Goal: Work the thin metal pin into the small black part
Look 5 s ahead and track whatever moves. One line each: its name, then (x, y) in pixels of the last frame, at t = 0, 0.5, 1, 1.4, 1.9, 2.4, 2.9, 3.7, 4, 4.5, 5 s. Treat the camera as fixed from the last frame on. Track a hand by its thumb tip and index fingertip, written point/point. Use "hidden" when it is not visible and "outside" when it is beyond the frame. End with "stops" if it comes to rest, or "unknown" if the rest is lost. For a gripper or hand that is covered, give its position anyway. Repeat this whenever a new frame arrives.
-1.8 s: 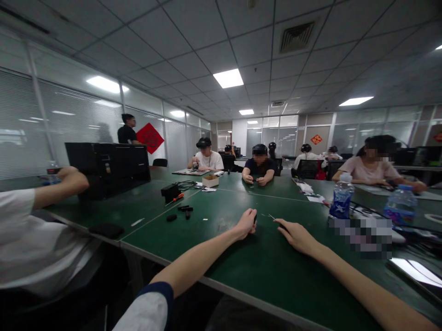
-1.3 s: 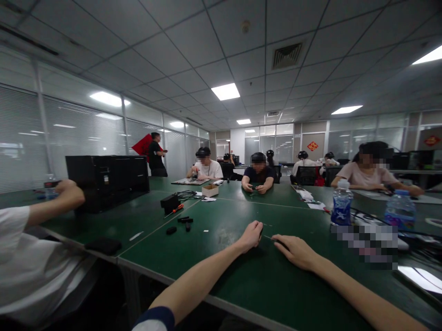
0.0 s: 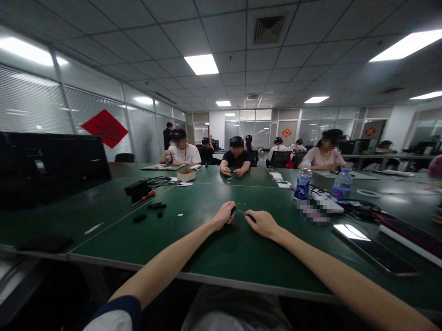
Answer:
left hand: (235, 203)/(235, 208) (236, 203)/(236, 209) (235, 203)/(236, 209) (235, 204)/(236, 209) (236, 204)/(236, 210) (236, 203)/(236, 209) (236, 204)/(236, 210) (238, 208)/(237, 214) (238, 210)/(238, 216) (239, 213)/(238, 218) (240, 214)/(238, 219)

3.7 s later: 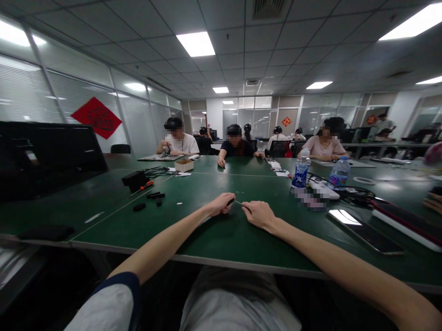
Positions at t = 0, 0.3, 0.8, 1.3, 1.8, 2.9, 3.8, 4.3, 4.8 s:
thin metal pin tool with black handle: (242, 204) (242, 204) (242, 204) (243, 207) (229, 212) (240, 202) stops
right hand: (243, 208)/(242, 207) (246, 210)/(243, 206) (248, 210)/(243, 205) (248, 211)/(243, 207) (236, 218)/(231, 214) (241, 205)/(240, 203) stops

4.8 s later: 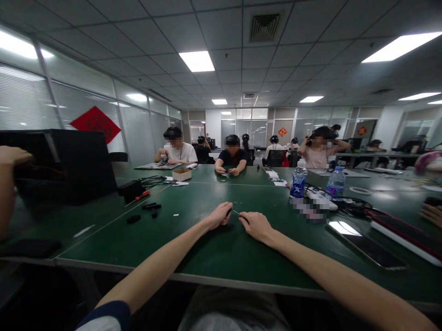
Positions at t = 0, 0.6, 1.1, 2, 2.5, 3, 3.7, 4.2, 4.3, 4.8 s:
thin metal pin tool with black handle: (239, 214) (240, 214) (239, 214) (240, 217) (241, 217) (235, 217) (231, 252) (253, 211) (257, 207) (259, 202)
small black plastic cover: hidden hidden hidden hidden hidden hidden (240, 257) (260, 213) (263, 208) (260, 212)
left hand: (232, 203)/(232, 210) (232, 201)/(232, 209) (232, 201)/(232, 209) (233, 207)/(234, 212) (234, 211)/(234, 216) (237, 214)/(233, 219) (232, 205)/(232, 211) (231, 202)/(229, 211) (232, 204)/(229, 210) (239, 211)/(241, 213)
right hand: (241, 218)/(240, 216) (240, 218)/(239, 217) (240, 218)/(240, 217) (242, 221)/(241, 220) (245, 224)/(241, 220) (241, 225)/(238, 222) (245, 282)/(236, 263) (255, 214)/(256, 217) (258, 211)/(258, 214) (260, 207)/(259, 210)

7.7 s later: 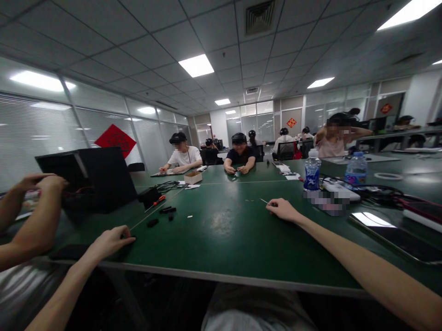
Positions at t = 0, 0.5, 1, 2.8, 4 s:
left hand: (135, 238)/(128, 239) (135, 239)/(127, 242) (123, 236)/(123, 233) (131, 239)/(131, 235) (128, 239)/(125, 236)

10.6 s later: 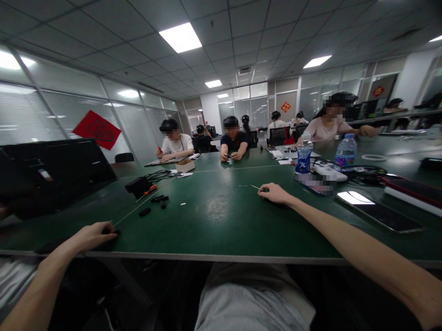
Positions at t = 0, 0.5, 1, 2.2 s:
left hand: (117, 232)/(113, 232) (109, 224)/(113, 227) (115, 230)/(117, 225) unknown

